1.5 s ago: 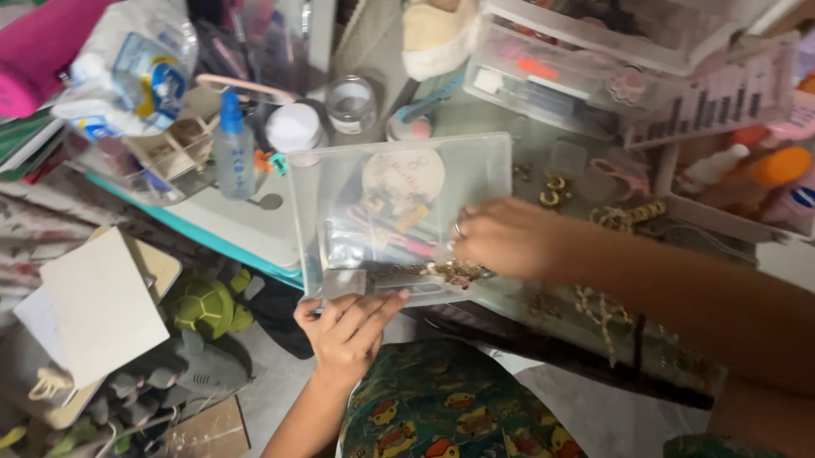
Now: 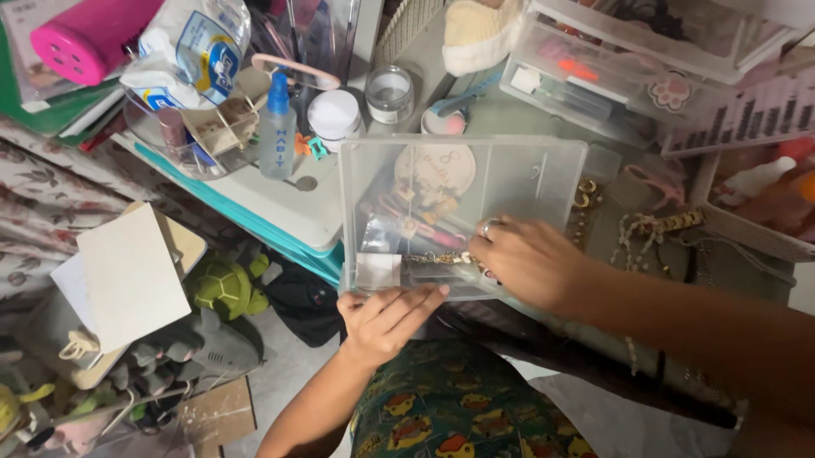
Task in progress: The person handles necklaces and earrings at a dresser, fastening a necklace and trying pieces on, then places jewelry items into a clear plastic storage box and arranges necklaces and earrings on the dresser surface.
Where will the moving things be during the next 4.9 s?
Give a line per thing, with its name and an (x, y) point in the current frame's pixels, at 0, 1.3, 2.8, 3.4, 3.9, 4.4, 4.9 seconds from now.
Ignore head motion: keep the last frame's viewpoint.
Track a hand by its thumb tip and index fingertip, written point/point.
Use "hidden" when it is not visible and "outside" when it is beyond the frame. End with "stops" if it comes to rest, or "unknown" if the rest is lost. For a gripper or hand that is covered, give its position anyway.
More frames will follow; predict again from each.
clear plastic drawer: (456, 216) (468, 180) stops
thin chain necklace: hidden (542, 134) (525, 106) (643, 116) (635, 238) (596, 268) (592, 268)
left hand: (422, 300)/(441, 283) (479, 235)/(473, 190) unknown
right hand: (485, 263)/(479, 254) (590, 37)/(588, 15) (538, 94)/(505, 93) (624, 174)/(604, 123) (633, 326)/(605, 323) (581, 349)/(579, 359) (575, 356)/(586, 363)

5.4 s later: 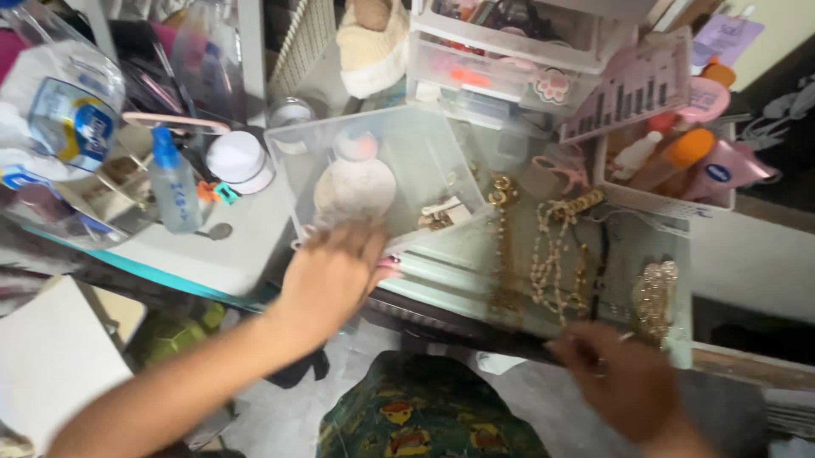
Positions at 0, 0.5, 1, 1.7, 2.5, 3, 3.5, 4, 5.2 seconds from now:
clear plastic drawer: (378, 181) (364, 212) (361, 207) (361, 207) (357, 207) (357, 206) (358, 213) (353, 206) (376, 212)
long white hair clip: (439, 207) (439, 207) (427, 206) (410, 204) (392, 239) (395, 247) (399, 240) stops
left hand: (379, 266)/(381, 230) (354, 306)/(370, 268) (353, 313)/(371, 263) (353, 302)/(371, 260) (352, 303)/(368, 261) (352, 311)/(369, 263) (352, 313)/(368, 267) (367, 297)/(366, 260) (389, 255)/(364, 232)
right hand: (556, 347)/(570, 331) (470, 234)/(453, 216) (440, 217)/(426, 214) (423, 195)/(405, 189) (421, 230)/(414, 216) (420, 233)/(414, 227) (401, 216)/(397, 212) (407, 187)/(386, 184) (486, 168)/(487, 157)

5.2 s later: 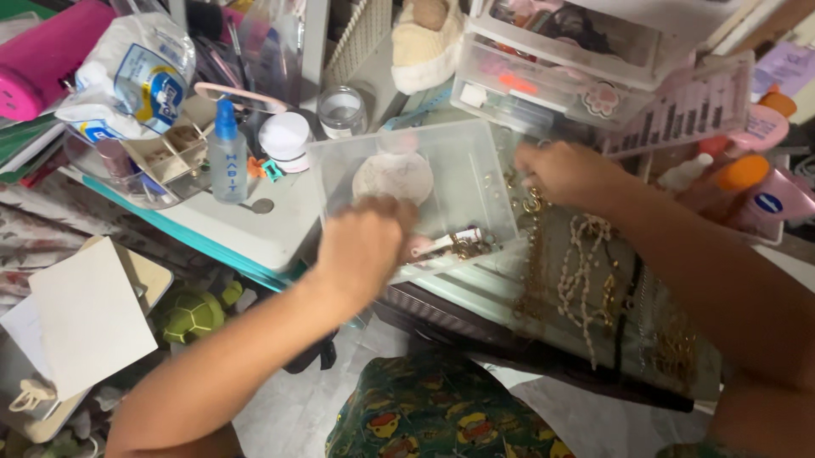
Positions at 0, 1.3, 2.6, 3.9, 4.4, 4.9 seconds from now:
clear plastic drawer: (414, 204) (417, 184) (417, 184) (420, 196) stops
left hand: (421, 248)/(399, 222) (449, 181)/(449, 165) (483, 293)/(495, 262) (420, 281)/(435, 253) stops
right hand: (525, 174)/(527, 164) (486, 180)/(478, 171) (505, 190)/(499, 177) (530, 163)/(531, 156) (485, 212)/(477, 208) (511, 299)/(492, 284)

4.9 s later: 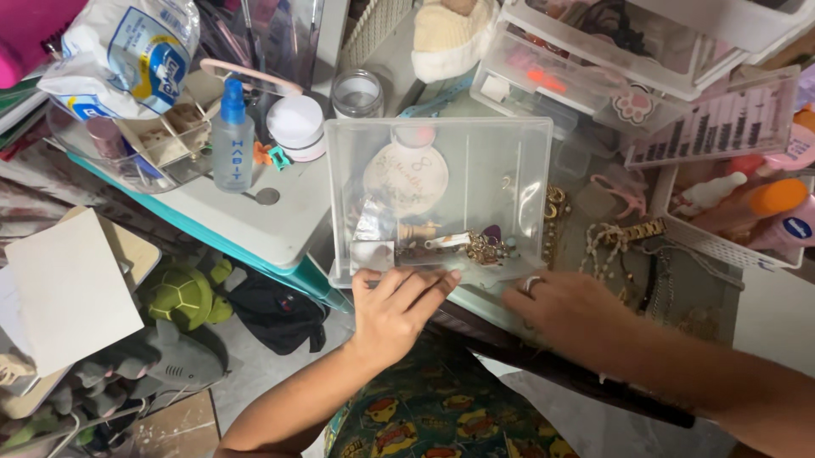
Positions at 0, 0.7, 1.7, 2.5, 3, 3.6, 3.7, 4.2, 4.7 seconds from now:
clear plastic drawer: (438, 201) (433, 201) (429, 204) (426, 211) (423, 209) (421, 204) (420, 201) (423, 187) (425, 190)
left hand: (436, 295)/(453, 270) (429, 299)/(448, 274) (424, 298)/(449, 275) (427, 304)/(450, 283) (424, 304)/(447, 283) (416, 303)/(443, 278) (415, 301)/(442, 276) (436, 277)/(461, 250) (545, 355)/(557, 334)
right hand: (529, 314)/(509, 297) (493, 240)/(485, 233) (552, 189)/(555, 184) (498, 259)/(498, 255) (502, 251)/(488, 235) (539, 264)/(505, 242) (586, 284)/(547, 259) (638, 335)/(646, 331) (585, 340)/(602, 343)

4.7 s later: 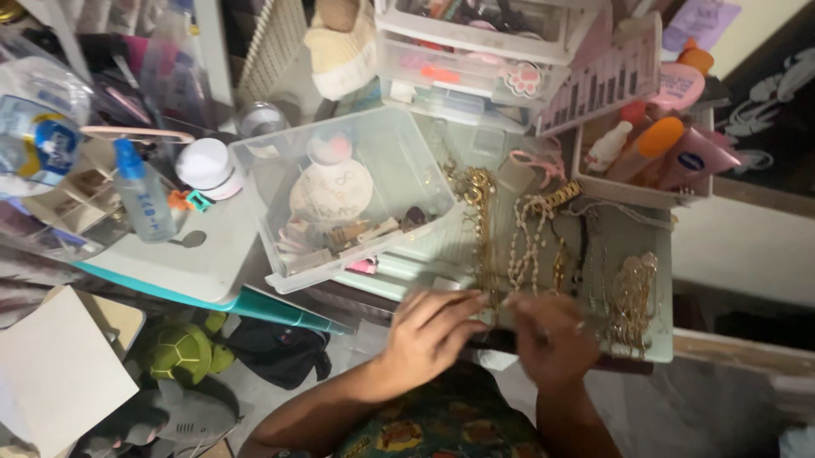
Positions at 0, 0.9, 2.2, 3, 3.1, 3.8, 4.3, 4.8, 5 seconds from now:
clear plastic drawer: (341, 193) (341, 193) (378, 189) (483, 125) (498, 160) (427, 88) (373, 86) (384, 178) (402, 186)
left hand: (474, 325)/(476, 302) (447, 262)/(448, 243) (344, 308)/(334, 271) (422, 222)/(390, 143) (429, 234)/(407, 147) (372, 198)/(333, 116) (315, 174)/(288, 102) (306, 238)/(319, 199) (300, 254)/(314, 207)
right hand: (514, 303)/(526, 302) (478, 287)/(483, 270) (405, 264)/(383, 254) (445, 278)/(458, 256) (448, 274)/(463, 253) (452, 270)/(462, 253) (444, 276)/(455, 255) (422, 284)/(414, 265) (452, 292)/(435, 287)

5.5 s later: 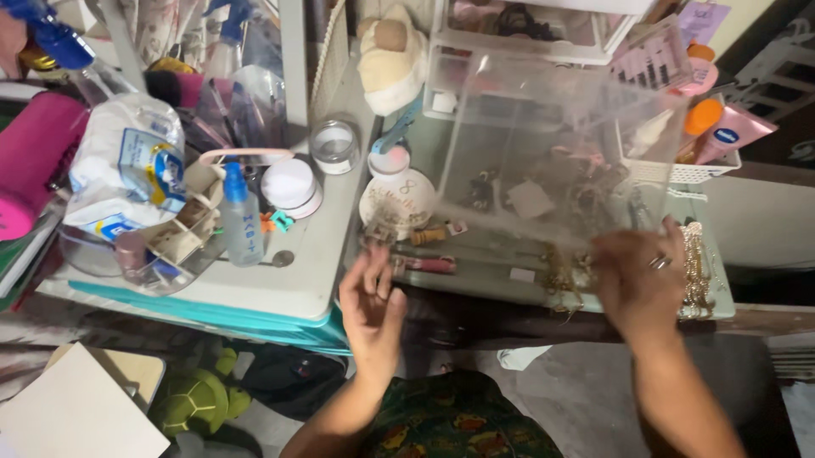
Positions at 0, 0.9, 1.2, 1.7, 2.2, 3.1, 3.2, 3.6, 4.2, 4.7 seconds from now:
clear plastic drawer: (558, 153) (545, 89) (524, 92) (538, 76) (517, 84) (528, 74) stops
left hand: (399, 295)/(363, 259) (393, 303)/(385, 291) (407, 295)/(400, 284) (414, 294)/(406, 283) (422, 292)/(415, 283) (430, 286)/(425, 278) (431, 286)/(428, 280) (457, 273)/(458, 273) outside outside
right hand: (607, 252)/(601, 246) (609, 139)/(617, 138) (600, 138)/(608, 134) (619, 109)/(631, 104) (602, 115)/(611, 110) (607, 97)/(619, 69) (616, 122)/(629, 87) (549, 294)/(553, 290) (534, 300)/(537, 274) (682, 90)/(688, 46)

